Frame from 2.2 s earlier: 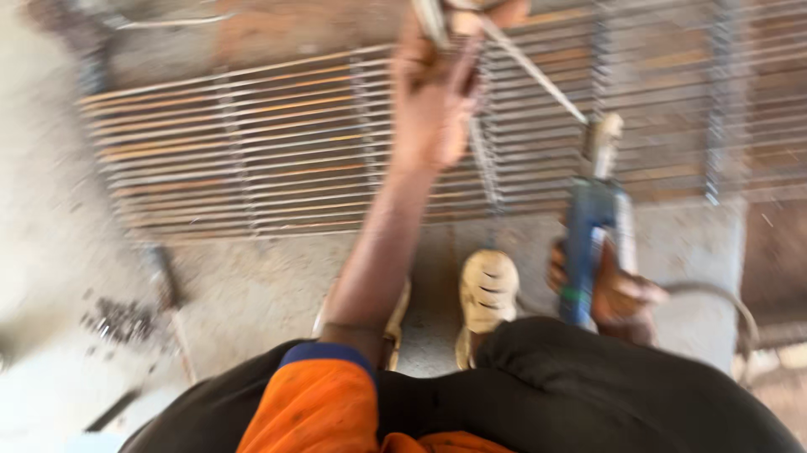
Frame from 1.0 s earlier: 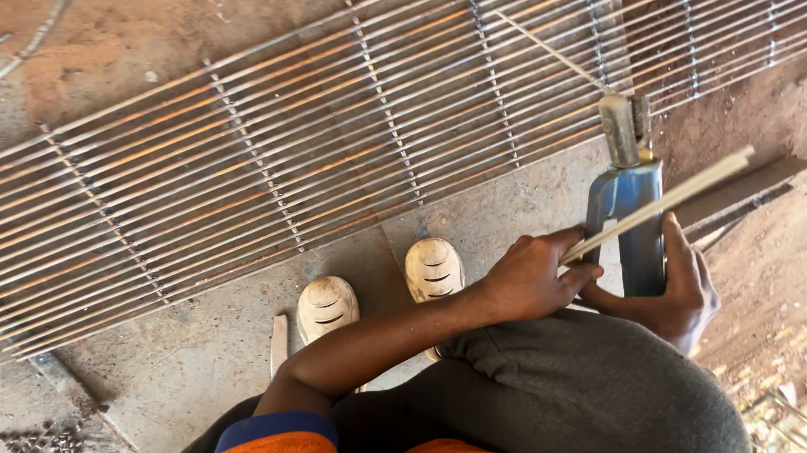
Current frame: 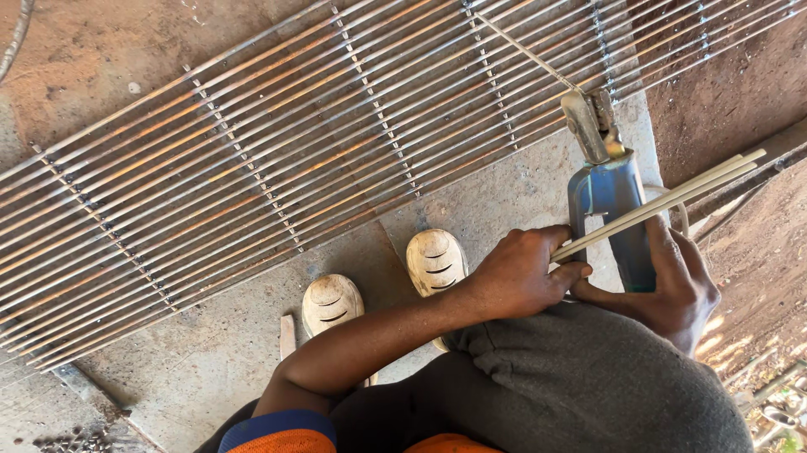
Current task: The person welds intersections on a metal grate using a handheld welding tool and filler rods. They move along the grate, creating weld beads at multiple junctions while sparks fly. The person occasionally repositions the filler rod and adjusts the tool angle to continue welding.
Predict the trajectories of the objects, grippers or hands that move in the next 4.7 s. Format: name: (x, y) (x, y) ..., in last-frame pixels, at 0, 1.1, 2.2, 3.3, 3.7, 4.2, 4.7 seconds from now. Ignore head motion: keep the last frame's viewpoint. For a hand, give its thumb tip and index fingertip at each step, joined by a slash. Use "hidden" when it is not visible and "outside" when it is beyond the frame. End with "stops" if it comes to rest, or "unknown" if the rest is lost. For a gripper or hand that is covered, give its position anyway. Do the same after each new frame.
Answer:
blue welding electrode holder: (609, 193) (603, 187) (602, 186) (600, 183) stops
bundle of welding rods: (656, 206) (648, 200) (644, 197) (643, 191) stops
left hand: (584, 275)/(571, 259) (579, 270)/(567, 258) (580, 269)/(567, 256) (577, 264)/(568, 247) stops
right hand: (579, 273)/(653, 221) (569, 272)/(645, 214) (570, 270)/(646, 213) (568, 260)/(642, 211) (565, 265)/(641, 206) (561, 270)/(639, 207) (563, 263)/(637, 205)

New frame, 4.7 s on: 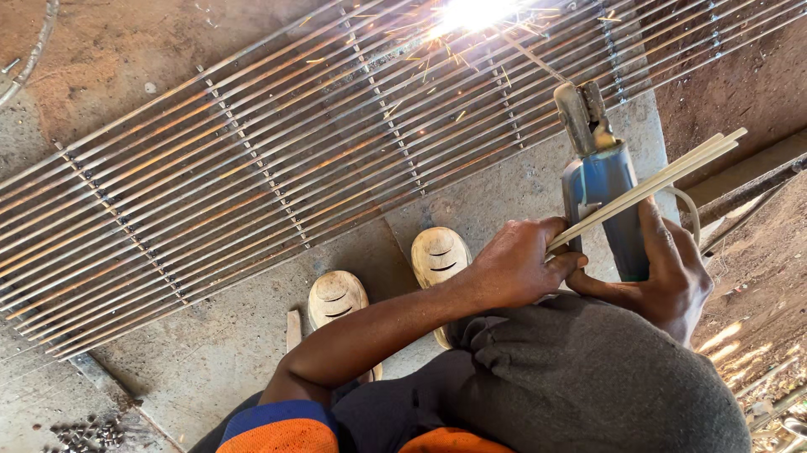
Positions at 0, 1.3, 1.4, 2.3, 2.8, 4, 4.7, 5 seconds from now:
blue welding electrode holder: (603, 182) (609, 191) (610, 190) (607, 189) (625, 194) (616, 197) stops
bundle of welding rods: (646, 189) (654, 199) (654, 198) (653, 197) (674, 208) (664, 209) stops
left hand: (582, 263)/(571, 246) (585, 273)/(574, 261) (587, 272)/(576, 258) (585, 271)/(573, 258) (594, 280)/(578, 264) stops
right hand: (570, 263)/(645, 204) (574, 279)/(654, 215) (574, 279)/(654, 215) (570, 276)/(651, 215) (593, 273)/(669, 229) (584, 283)/(660, 224) stops

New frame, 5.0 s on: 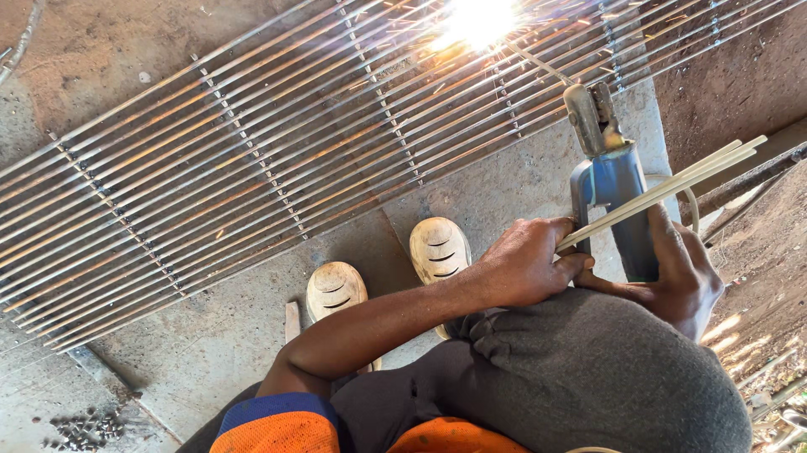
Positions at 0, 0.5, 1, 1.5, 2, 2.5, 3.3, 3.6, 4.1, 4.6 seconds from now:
blue welding electrode holder: (610, 182) (638, 203) (619, 206) (615, 203) (614, 202) (612, 201) (619, 205) (618, 210) stops
bundle of welding rods: (659, 193) (675, 203) (669, 214) (657, 209) (658, 209) (659, 206) (659, 210) (664, 216) (661, 213) (658, 213)
left hand: (588, 267)/(574, 249) (605, 272)/(593, 264) (596, 274)/(575, 262) (592, 271)/(573, 256) (592, 270)/(573, 255) (589, 270)/(573, 250) (591, 274)/(575, 262) (594, 280)/(570, 270) (592, 278)/(576, 261) (592, 276)/(572, 260)
right hand: (582, 270)/(655, 212) (616, 275)/(688, 227) (596, 279)/(663, 233) (592, 279)/(659, 227) (598, 281)/(661, 229) (598, 277)/(657, 228) (604, 274)/(663, 231) (611, 281)/(664, 234) (608, 280)/(662, 232) (600, 285)/(661, 232)

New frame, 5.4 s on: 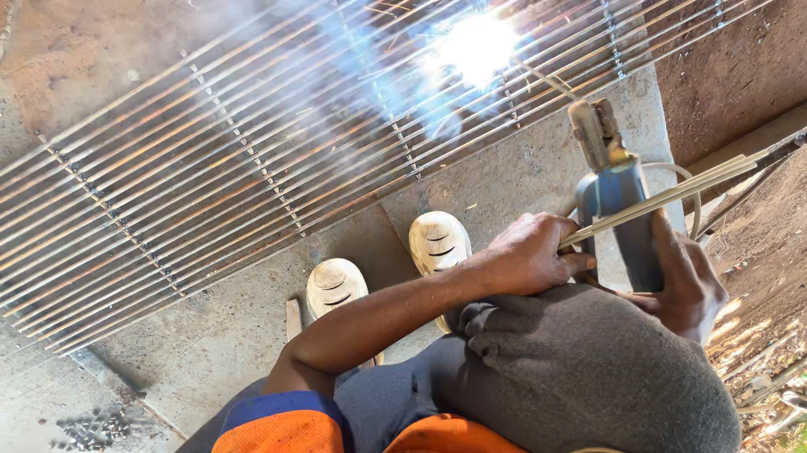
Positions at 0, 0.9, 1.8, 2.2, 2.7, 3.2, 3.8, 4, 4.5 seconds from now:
blue welding electrode holder: (613, 198) (620, 209) (616, 205) (615, 205) (614, 204) (621, 217) (616, 212) stops
bundle of welding rods: (658, 200) (666, 215) (662, 210) (662, 208) (662, 209) (663, 217) (661, 212) stops
left hand: (592, 267)/(576, 251) (594, 274)/(577, 266) (591, 273)/(577, 257) (592, 272)/(578, 264) (590, 272)/(575, 260) (593, 271)/(579, 271) (592, 269)/(578, 265) stops
right hand: (598, 269)/(665, 218) (618, 275)/(665, 237) (608, 280)/(661, 228) (610, 280)/(661, 226) (609, 277)/(660, 229) (632, 274)/(667, 245) (621, 272)/(662, 236) stops

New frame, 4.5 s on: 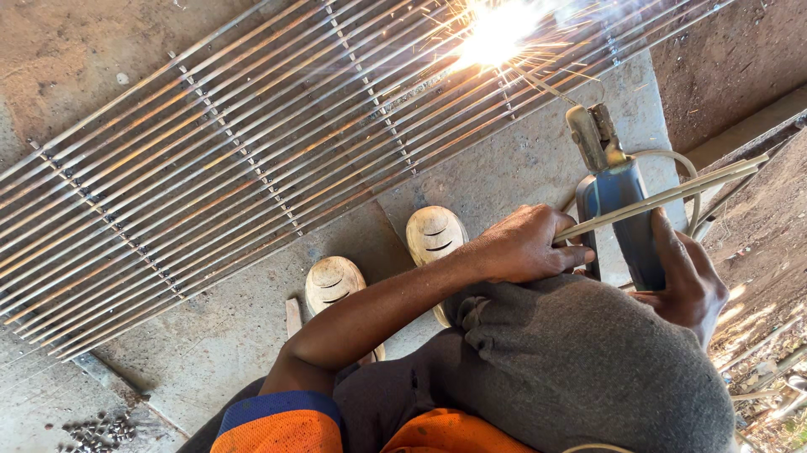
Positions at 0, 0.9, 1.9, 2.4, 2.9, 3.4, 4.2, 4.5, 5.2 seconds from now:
blue welding electrode holder: (614, 199) (632, 208) (618, 209) (616, 208) (616, 207) (624, 210) (617, 215) stops
bundle of welding rods: (658, 199) (667, 214) (663, 228) (663, 225) (662, 224) (666, 225) (657, 226) stops
right hand: (616, 260)/(658, 219) (656, 257)/(681, 234) (634, 262)/(661, 237) (621, 266)/(659, 235) (622, 265)/(658, 232) (636, 265)/(666, 234) (628, 274)/(662, 237) stops

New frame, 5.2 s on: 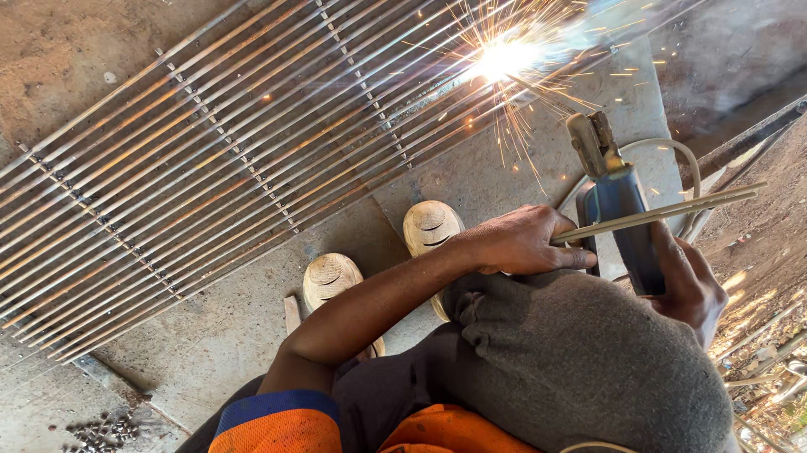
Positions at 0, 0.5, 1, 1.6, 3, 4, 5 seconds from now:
blue welding electrode holder: (613, 203) (611, 202) (629, 215) (613, 216) (611, 214) (619, 216) (607, 219)
right hand: (623, 263)/(658, 226) (621, 264)/(657, 226) (642, 272)/(677, 243) (637, 270)/(657, 243) (630, 270)/(654, 238) (640, 269)/(661, 240) (629, 275)/(650, 245)

